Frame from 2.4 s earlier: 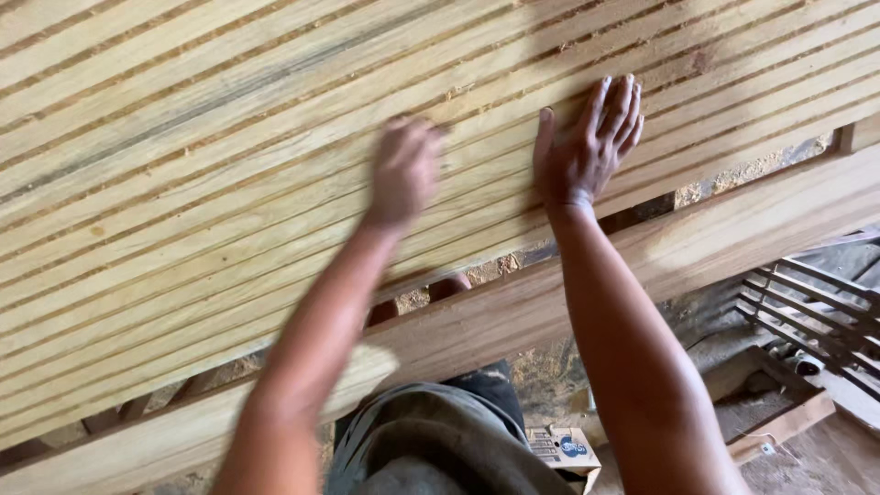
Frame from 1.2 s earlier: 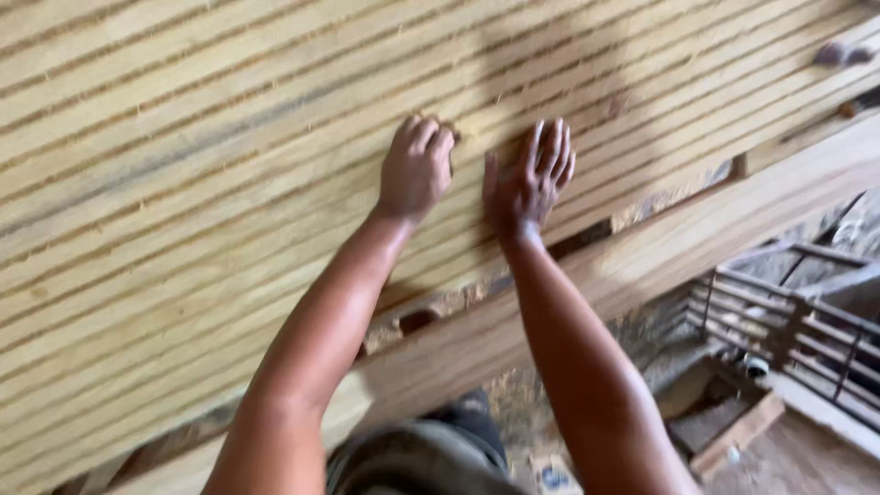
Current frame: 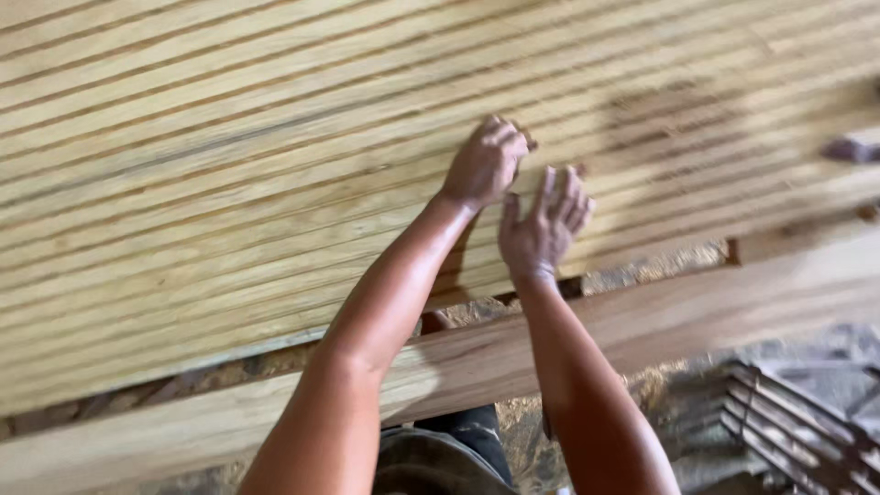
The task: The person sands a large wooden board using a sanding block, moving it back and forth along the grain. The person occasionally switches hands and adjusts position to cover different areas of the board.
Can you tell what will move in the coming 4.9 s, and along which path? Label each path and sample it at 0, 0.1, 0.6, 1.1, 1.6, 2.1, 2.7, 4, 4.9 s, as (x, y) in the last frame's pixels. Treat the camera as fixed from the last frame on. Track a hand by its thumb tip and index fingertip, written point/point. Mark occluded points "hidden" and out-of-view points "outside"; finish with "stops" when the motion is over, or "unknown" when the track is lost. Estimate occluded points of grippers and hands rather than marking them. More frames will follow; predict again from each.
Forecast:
folded dark sandpaper strip: (528, 144) (476, 150) (431, 162) (446, 158) (448, 157) (459, 158) (473, 160) (350, 175) (471, 155)
left hand: (516, 154)/(518, 149) (468, 164)/(469, 158) (422, 172)/(427, 173) (432, 168)/(438, 167) (440, 170)/(441, 171) (422, 169)/(432, 167) (462, 166)/(464, 165) (360, 189)/(356, 193) (458, 171)/(462, 165)

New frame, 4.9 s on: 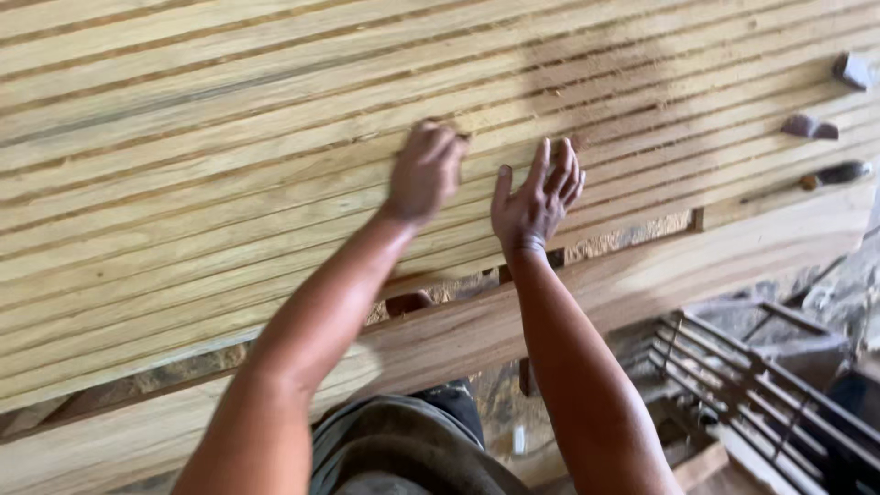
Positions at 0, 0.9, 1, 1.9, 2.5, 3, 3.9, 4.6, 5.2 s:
folded dark sandpaper strip: (462, 138) (433, 153) (484, 136) hidden hidden (446, 140) (307, 184) hidden hidden
left hand: (449, 154)/(453, 148) (425, 161)/(429, 165) (473, 149)/(480, 140) (504, 127)/(513, 115) (422, 156)/(427, 151) (434, 154)/(440, 148) (305, 179)/(314, 189) (385, 167)/(388, 168) (297, 189)/(303, 190)
right hand: (507, 170)/(548, 142) (503, 169)/(545, 143) (504, 170)/(542, 144) (518, 174)/(530, 166) (510, 178)/(523, 173) (515, 183)/(523, 175) (519, 177)/(529, 171) (520, 180)/(528, 172) (511, 178)/(521, 174)

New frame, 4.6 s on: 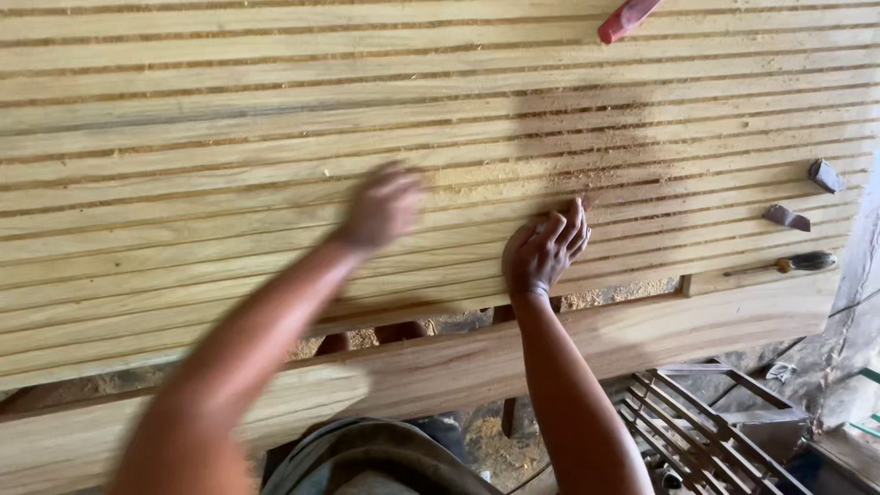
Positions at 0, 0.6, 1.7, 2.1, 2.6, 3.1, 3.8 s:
folded dark sandpaper strip: hidden hidden (361, 187) (396, 200) (440, 217) (441, 219) (427, 195)
left hand: (420, 191)/(423, 192) (335, 199)/(340, 200) (358, 189)/(358, 196) (441, 184)/(443, 179) (436, 224)/(430, 231) (435, 227)/(430, 225) (414, 198)/(420, 201)
right hand: (541, 221)/(549, 216) (532, 218)/(542, 216) (540, 217)/(557, 208) (536, 220)/(549, 212) (528, 217)/(546, 209) stops

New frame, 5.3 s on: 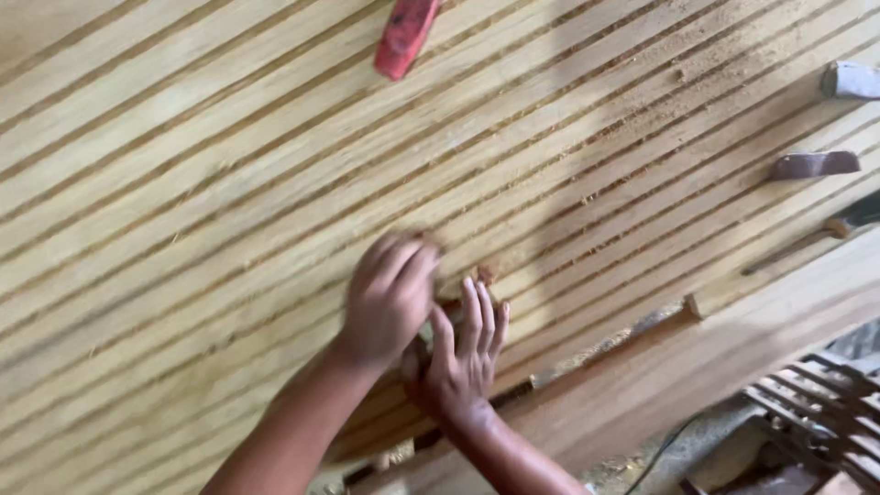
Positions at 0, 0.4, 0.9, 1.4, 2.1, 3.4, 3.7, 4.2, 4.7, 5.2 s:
folded dark sandpaper strip: (433, 250) (311, 321) (349, 288) (363, 275) (332, 307) hidden (371, 266) (402, 271) (357, 297) (308, 325)
left hand: (419, 270)/(426, 258) (307, 349)/(303, 348) (346, 304)/(342, 312) (356, 299)/(352, 301) (315, 321)/(313, 325) (305, 335)/(310, 331) (349, 305)/(355, 300) (370, 295)/(372, 292) (370, 297)/(370, 288) (283, 362)/(283, 357)
right hand: (417, 339)/(437, 303) (533, 258)/(580, 228) (526, 227)/(577, 197) (527, 227)/(579, 197) (525, 231)/(576, 202) (531, 232)/(583, 202) (524, 229)/(577, 197) (530, 228)/(578, 196) stops

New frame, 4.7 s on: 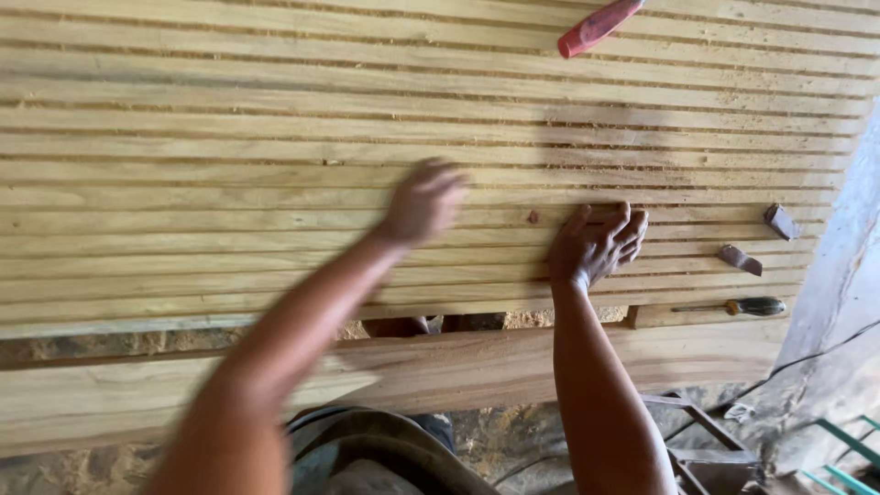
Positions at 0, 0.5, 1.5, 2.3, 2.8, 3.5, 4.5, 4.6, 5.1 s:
folded dark sandpaper strip: (428, 193) (385, 190) hidden (561, 173) (538, 181) (507, 191) stops
left hand: (457, 192)/(463, 184) (379, 196)/(383, 191) (525, 189)/(525, 184) (553, 186)/(556, 174) (517, 198)/(523, 186) (324, 166)/(319, 168) (324, 172)/(318, 181) (324, 185)/(320, 193) (297, 292)/(288, 290)

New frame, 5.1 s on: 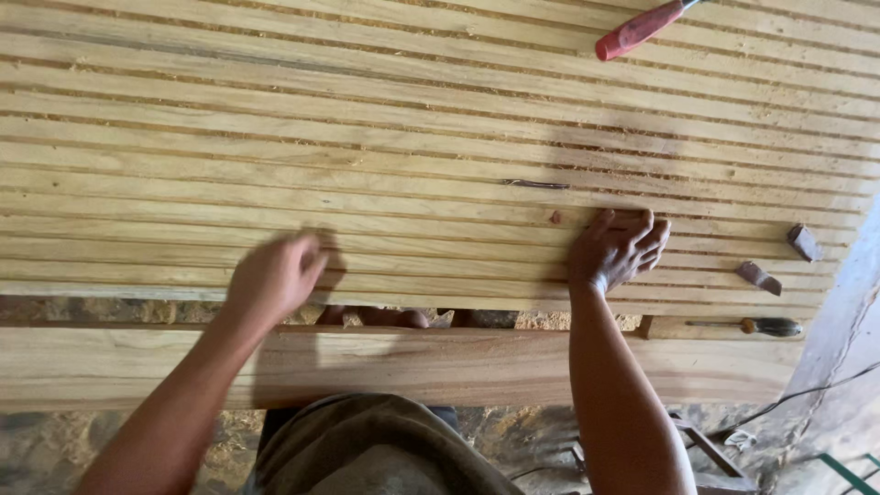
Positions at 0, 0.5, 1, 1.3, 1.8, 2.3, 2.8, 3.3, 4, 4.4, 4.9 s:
folded dark sandpaper strip: (536, 183) (536, 183) (536, 183) (536, 183) (536, 183) (536, 183) (536, 183) (444, 189) (616, 155) (607, 196) (574, 193)
left hand: (319, 262)/(310, 259) (269, 248)/(273, 262) (488, 160)/(493, 124) (532, 190)/(538, 143) (534, 194)/(548, 157) (512, 189)/(491, 138) (383, 206)/(326, 182) (314, 219)/(259, 205) (318, 224)/(264, 207) (323, 226)/(269, 199) (319, 218)/(264, 203)
right hand: (605, 213)/(650, 213) (614, 216)/(662, 212) (630, 217)/(677, 219) (626, 217)/(669, 221) (622, 218)/(662, 222) (622, 223)/(664, 224) (604, 232)/(652, 233) (459, 200)/(453, 194) (618, 157)/(609, 163) (611, 200)/(604, 200) (568, 192)/(556, 197)

